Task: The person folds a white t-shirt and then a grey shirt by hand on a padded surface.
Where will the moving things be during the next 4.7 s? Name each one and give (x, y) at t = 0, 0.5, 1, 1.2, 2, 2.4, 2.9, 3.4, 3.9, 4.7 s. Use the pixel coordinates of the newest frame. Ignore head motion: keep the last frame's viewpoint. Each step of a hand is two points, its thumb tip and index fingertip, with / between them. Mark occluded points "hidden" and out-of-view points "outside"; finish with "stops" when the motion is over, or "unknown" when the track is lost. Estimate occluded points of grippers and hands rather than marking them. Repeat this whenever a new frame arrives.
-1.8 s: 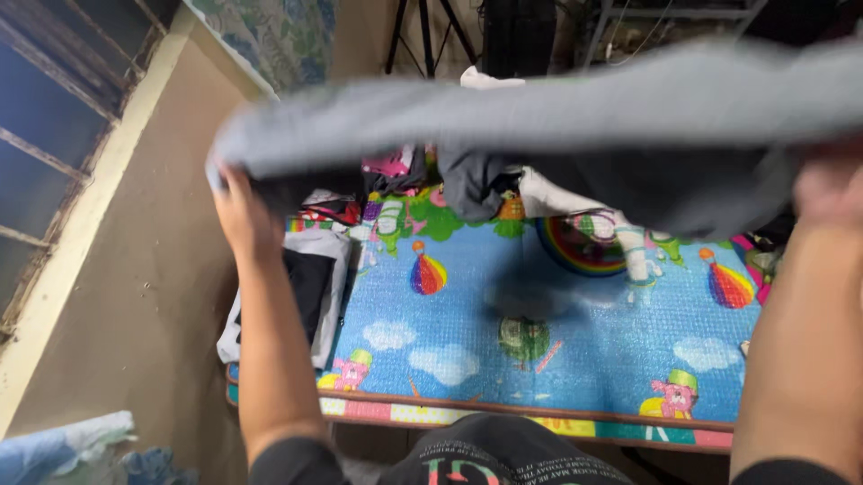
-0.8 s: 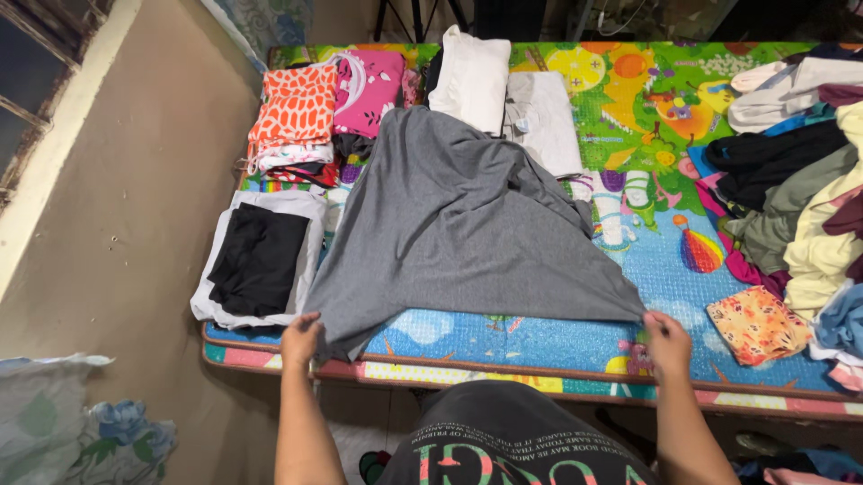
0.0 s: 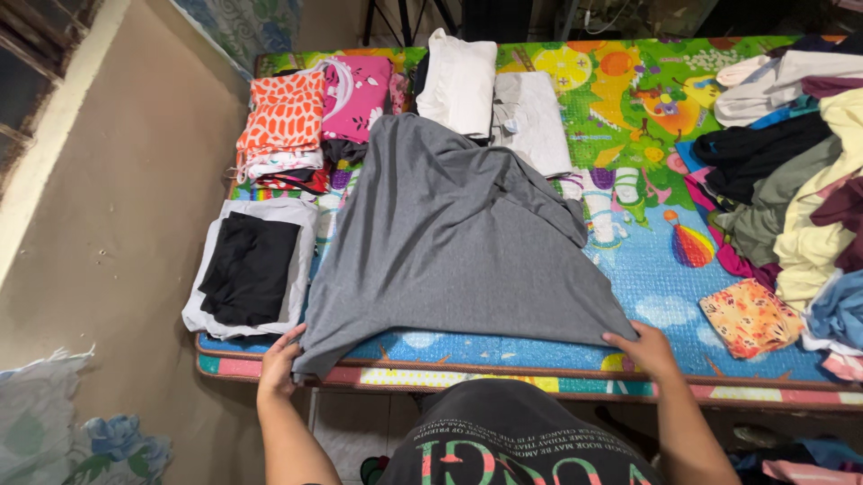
grey t-shirt: (452, 249) (447, 256) (445, 259) (447, 263) (454, 292) (471, 290) (480, 284) (483, 274) (467, 243) (470, 246)
left hand: (303, 346)/(307, 321) (308, 344)/(300, 333) (343, 312)/(317, 298) (327, 304)/(302, 293) (310, 419)/(301, 412) (335, 272)/(329, 271) (377, 202)/(356, 188) (358, 167)/(359, 169) (309, 143)/(311, 131) (322, 134)/(322, 126)
right hand: (602, 339)/(614, 334) (610, 357)/(624, 352) (617, 358)/(627, 350) (627, 375)/(637, 368) (578, 298)/(591, 293) (572, 240)/(598, 227) (623, 204)/(620, 217) (630, 193)/(617, 199) (663, 140)/(668, 129) (614, 149)/(624, 142)

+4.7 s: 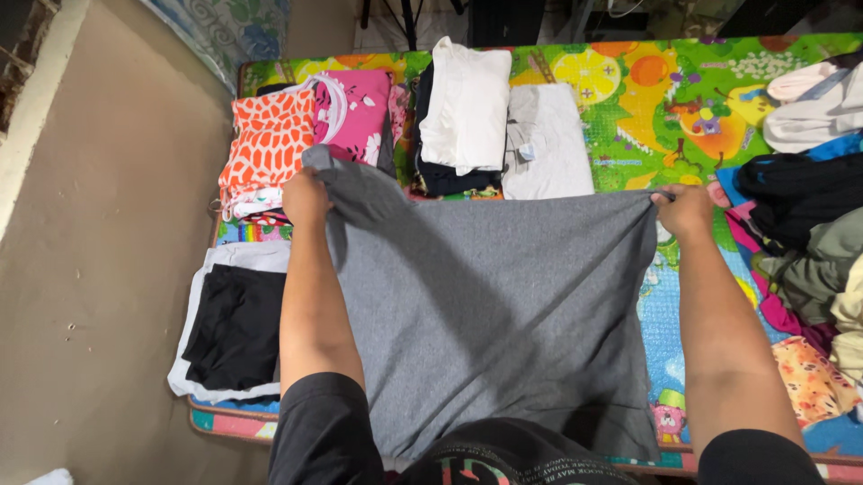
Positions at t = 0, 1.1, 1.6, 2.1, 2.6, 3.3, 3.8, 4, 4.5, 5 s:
grey t-shirt: (485, 310) (485, 376) (494, 378) (487, 376) (491, 341) (503, 300) (505, 302) (508, 303) (504, 305) (502, 320)
left hand: (316, 182)/(316, 172) (307, 367)/(292, 379) (317, 325)/(309, 327) (282, 290)/(292, 292) (283, 248)/(290, 256) (329, 217)/(331, 193) (347, 228)/(343, 211) (376, 251)/(367, 229) (365, 297)/(370, 289) (380, 370)/(375, 355)
right hand: (652, 196)/(664, 187) (666, 351)/(664, 329) (664, 338)/(648, 322) (664, 328)/(647, 300) (689, 272)/(683, 239) (665, 232)/(660, 190) (647, 227)/(664, 196) (643, 249)/(657, 220) (664, 355)/(673, 335) (651, 386)/(678, 369)

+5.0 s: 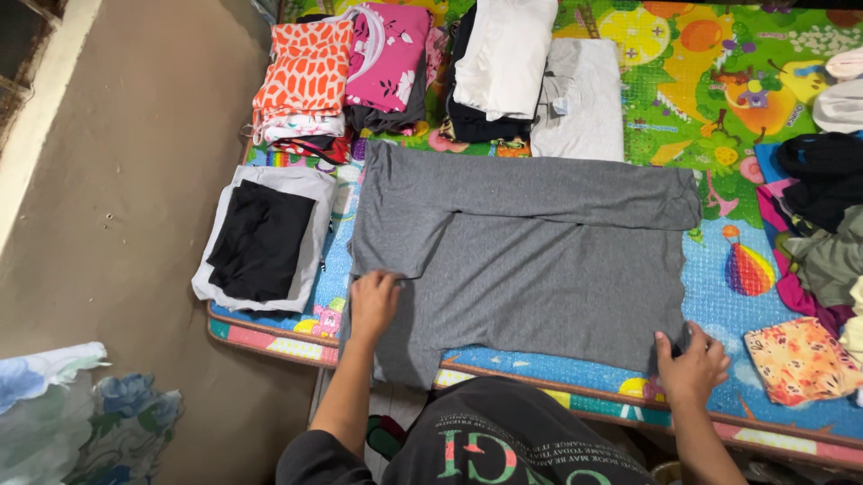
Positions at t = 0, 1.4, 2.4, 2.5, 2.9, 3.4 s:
grey t-shirt: (519, 256) (520, 274) (523, 273) (516, 271) stops
left hand: (396, 289)/(393, 274) (371, 391)/(349, 380) (354, 298)/(342, 296) (356, 278)/(344, 285) (358, 261)/(340, 267) (327, 252)/(331, 256)
right hand: (657, 336)/(687, 323) (684, 375)/(721, 365) (698, 278)/(686, 275) (681, 263)/(671, 262) (679, 210)/(668, 218) (706, 207)/(697, 202)

